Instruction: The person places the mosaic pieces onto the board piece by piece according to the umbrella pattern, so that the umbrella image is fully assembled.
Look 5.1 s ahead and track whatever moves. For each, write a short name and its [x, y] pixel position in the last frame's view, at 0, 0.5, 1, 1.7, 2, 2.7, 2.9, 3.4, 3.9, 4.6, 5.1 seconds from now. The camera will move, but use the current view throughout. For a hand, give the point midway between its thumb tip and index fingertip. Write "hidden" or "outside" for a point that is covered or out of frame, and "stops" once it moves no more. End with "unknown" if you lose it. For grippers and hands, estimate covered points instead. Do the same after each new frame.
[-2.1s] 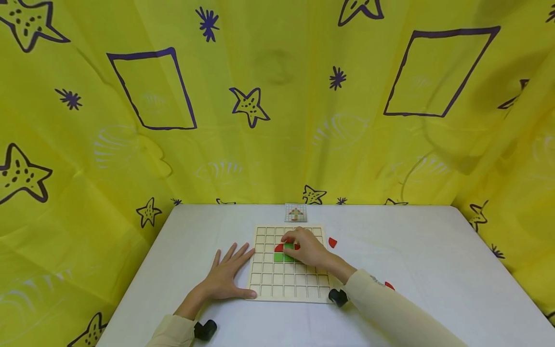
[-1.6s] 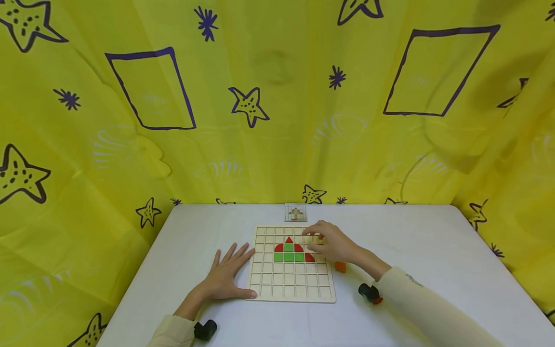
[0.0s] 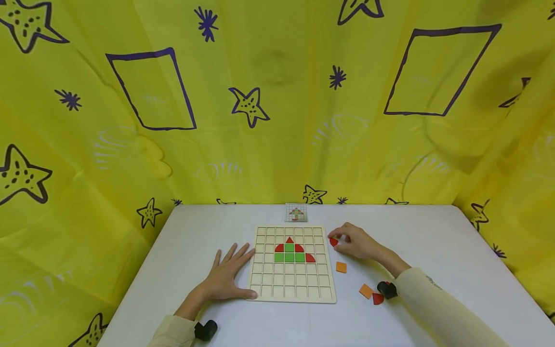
red quarter-circle mosaic piece: [334, 242] [335, 242] [322, 239] [285, 247] [277, 250] [271, 254] stops
right hand: [336, 243] [336, 244] [324, 241] [287, 250] [276, 253] [271, 257] [271, 259] [273, 259] [273, 260] [273, 259] [283, 250]

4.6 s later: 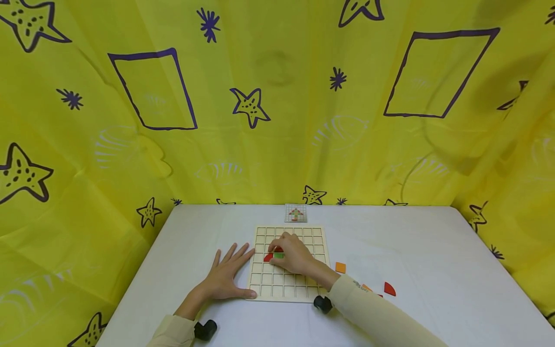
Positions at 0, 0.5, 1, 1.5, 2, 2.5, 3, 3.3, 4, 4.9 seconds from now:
orange square mosaic piece: [341, 268] [341, 268] [341, 268] [341, 268] [341, 268] [341, 266] [341, 264] [339, 257] [318, 256] [289, 264]
right hand: [273, 259] [282, 250] [316, 252] [342, 258] [346, 269] [348, 269] [348, 266] [347, 259] [325, 258] [296, 265]

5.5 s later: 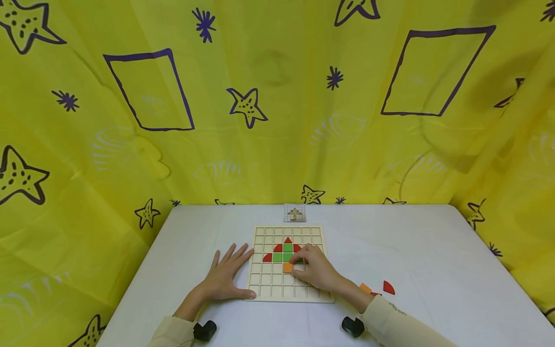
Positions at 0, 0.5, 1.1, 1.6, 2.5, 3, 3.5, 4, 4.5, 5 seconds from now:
right hand: [295, 271] [294, 270] [297, 269] [315, 268] [355, 275] [365, 289] [368, 292] [369, 292] [371, 293] [370, 289]

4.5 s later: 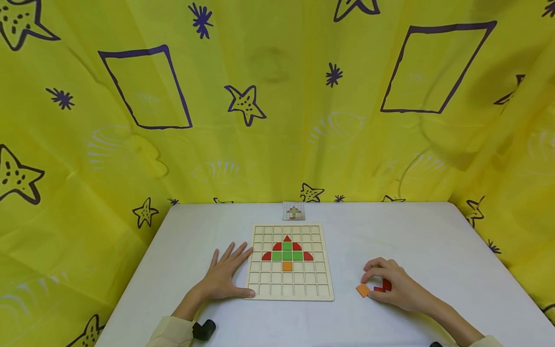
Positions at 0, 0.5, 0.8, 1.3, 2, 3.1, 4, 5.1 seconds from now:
orange square mosaic piece: [362, 290] [362, 284] [363, 281] [360, 278] [352, 269] [309, 260] [288, 276] [287, 277]
right hand: [370, 292] [370, 287] [370, 284] [369, 282] [358, 271] [315, 264] [294, 278] [293, 280]

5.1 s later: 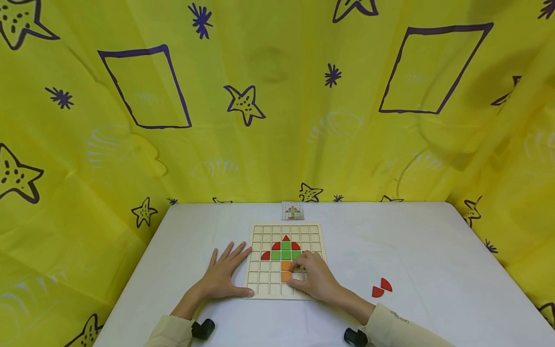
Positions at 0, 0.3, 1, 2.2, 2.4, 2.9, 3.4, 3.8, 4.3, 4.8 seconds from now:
red quarter-circle mosaic piece: [386, 284] [386, 284] [386, 284] [386, 284] [386, 284] [386, 284] [385, 285] [383, 279] [361, 268] [332, 266]
right hand: [292, 279] [292, 279] [308, 272] [387, 283] [390, 286] [390, 287] [390, 287] [388, 281] [366, 271] [336, 268]

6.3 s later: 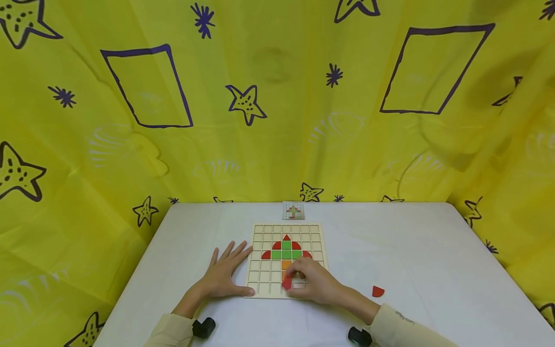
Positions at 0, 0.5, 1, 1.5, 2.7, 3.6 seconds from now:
right hand: [291, 287] [291, 288] [291, 289] [291, 290] [354, 279] [380, 291]

